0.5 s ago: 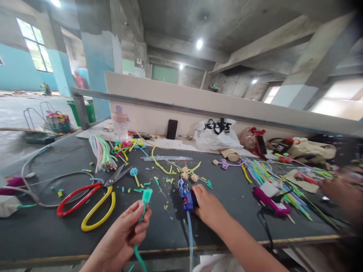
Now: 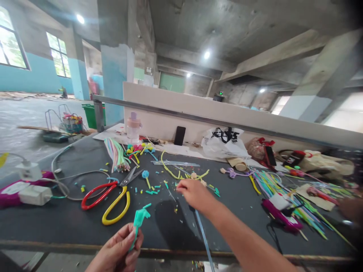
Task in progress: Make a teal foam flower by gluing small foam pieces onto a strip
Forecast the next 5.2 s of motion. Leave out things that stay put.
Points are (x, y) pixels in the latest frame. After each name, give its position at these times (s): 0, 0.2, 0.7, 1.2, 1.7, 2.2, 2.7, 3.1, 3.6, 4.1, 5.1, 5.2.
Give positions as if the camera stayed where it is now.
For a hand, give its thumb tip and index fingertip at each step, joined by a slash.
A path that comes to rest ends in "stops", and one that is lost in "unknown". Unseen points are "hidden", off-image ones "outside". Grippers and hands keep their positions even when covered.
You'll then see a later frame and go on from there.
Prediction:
teal foam flower with long stem: (138, 223) (131, 224) (147, 221) (175, 211) (176, 215) (176, 217) (174, 217) (174, 215) (175, 224) (176, 222) (192, 197) (199, 191)
small teal foam piece: (151, 192) (149, 192) (166, 189) (183, 215) (180, 218) hidden hidden hidden hidden hidden hidden hidden
left hand: (139, 229)/(137, 240) (130, 234)/(129, 239) (148, 229)/(143, 237) (179, 216)/(171, 222) (181, 220)/(174, 226) (180, 222)/(173, 228) (179, 219)/(170, 228) (178, 216)/(169, 229) (179, 227)/(174, 236) (168, 223)/(165, 226) (188, 189)/(190, 194) (198, 185)/(198, 190)
right hand: (180, 189)/(178, 192) (154, 193)/(153, 190) (169, 190)/(166, 193) (188, 212)/(185, 218) (189, 218)/(185, 223) (186, 217)/(183, 224) (183, 219)/(182, 224) (187, 207)/(184, 202) (181, 221)/(174, 215) (182, 220)/(178, 214) (197, 196)/(194, 192) (203, 192)/(200, 187)

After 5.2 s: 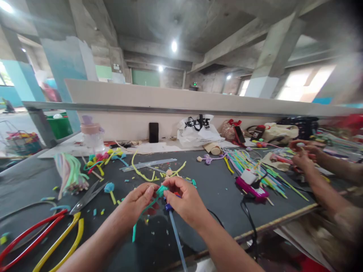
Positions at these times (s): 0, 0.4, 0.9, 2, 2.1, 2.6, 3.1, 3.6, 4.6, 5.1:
teal foam flower with long stem: (161, 193) (167, 184) (167, 187) (163, 189) (163, 189) (161, 191) (165, 193) (164, 191) (161, 220) (140, 225)
left hand: (156, 187)/(161, 191) (170, 189)/(168, 185) (167, 193)/(164, 191) (160, 189)/(164, 186) (162, 190)/(165, 188) (159, 193)/(165, 190) (166, 195)/(168, 195) (164, 193)/(167, 187) (122, 232)/(139, 217) (114, 234)/(130, 214)
right hand: (165, 192)/(163, 187) (173, 186)/(169, 180) (170, 189)/(166, 185) (168, 190)/(167, 183) (167, 191)/(167, 185) (168, 196)/(165, 180) (165, 198)/(167, 190) (163, 196)/(165, 187) (162, 226)/(165, 211) (144, 229)/(144, 217)

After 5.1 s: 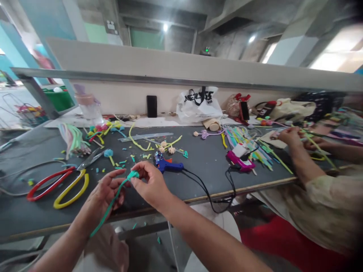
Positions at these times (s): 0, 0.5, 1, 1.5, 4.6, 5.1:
teal foam flower with long stem: (130, 177) (137, 177) (131, 182) (128, 185) (167, 154) (166, 152)
right hand: (133, 180)/(133, 172) (139, 181)/(140, 172) (133, 185)/(135, 175) (131, 187)/(132, 178) (171, 155)/(173, 151) (169, 153)/(172, 149)

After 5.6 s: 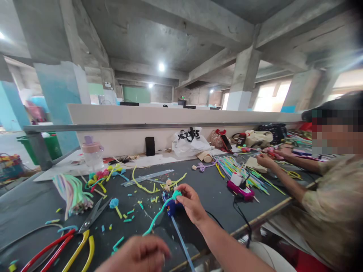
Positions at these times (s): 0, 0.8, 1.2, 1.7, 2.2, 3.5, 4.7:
teal foam flower with long stem: (174, 197) (168, 189) (156, 180) (152, 178) (155, 180) (156, 181) (157, 184)
left hand: (164, 234)/(168, 240) (166, 191)/(167, 190) (154, 182)/(153, 181) (153, 180)/(151, 181) (153, 182)/(151, 180) (153, 184)/(152, 183) (156, 186)/(153, 185)
right hand: (177, 196)/(178, 190) (169, 194)/(168, 185) (158, 183)/(155, 174) (154, 182)/(153, 172) (156, 182)/(156, 173) (155, 185)/(156, 179) (159, 188)/(156, 183)

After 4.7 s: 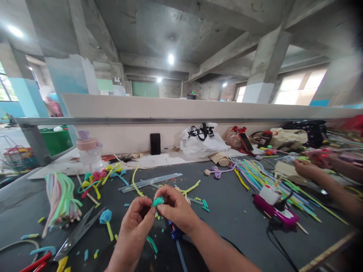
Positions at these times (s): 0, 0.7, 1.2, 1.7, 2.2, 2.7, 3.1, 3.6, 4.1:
teal foam flower with long stem: (158, 202) (160, 202) (160, 205) (151, 212) (102, 190) (110, 192) (114, 192) (124, 194) (142, 193)
blue hot glue gun: (175, 230) (175, 230) (175, 230) (175, 230) (175, 230) (175, 230) (173, 223) (178, 217) (175, 229)
left hand: (157, 206)/(153, 204) (151, 203)/(152, 201) (159, 206)/(163, 211) (148, 212)/(154, 208) (106, 191)/(111, 187) (108, 196)/(114, 191) (113, 198)/(118, 193) (126, 200)/(129, 195) (146, 202)/(146, 194)
right hand: (160, 209)/(157, 201) (163, 205)/(160, 196) (162, 212)/(157, 198) (162, 175)/(161, 169) (163, 201)/(163, 206) (141, 234)/(138, 232) (189, 232)/(174, 214) (189, 226)/(182, 207) (171, 237)/(171, 227)

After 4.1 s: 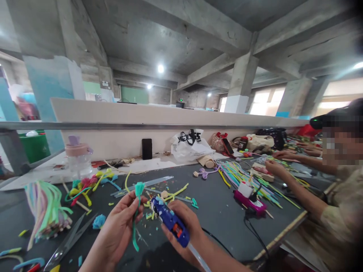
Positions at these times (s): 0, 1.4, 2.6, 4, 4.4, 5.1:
teal foam flower with long stem: (139, 192) (143, 193) (123, 187) (119, 188) (138, 195) (143, 199)
blue hot glue gun: (170, 220) (166, 220) (172, 231) (182, 225) (182, 225) hidden
small teal foam piece: hidden hidden hidden (122, 231) (147, 204) hidden
left hand: (144, 199)/(142, 193) (146, 201)/(147, 193) (124, 199)/(125, 190) (121, 198)/(120, 191) (141, 204)/(142, 196) (145, 206)/(147, 200)
right hand: (167, 227)/(167, 218) (164, 229)/(168, 229) (181, 227)/(173, 225) (131, 229)/(128, 229) (153, 202)/(150, 202) (153, 201)/(153, 205)

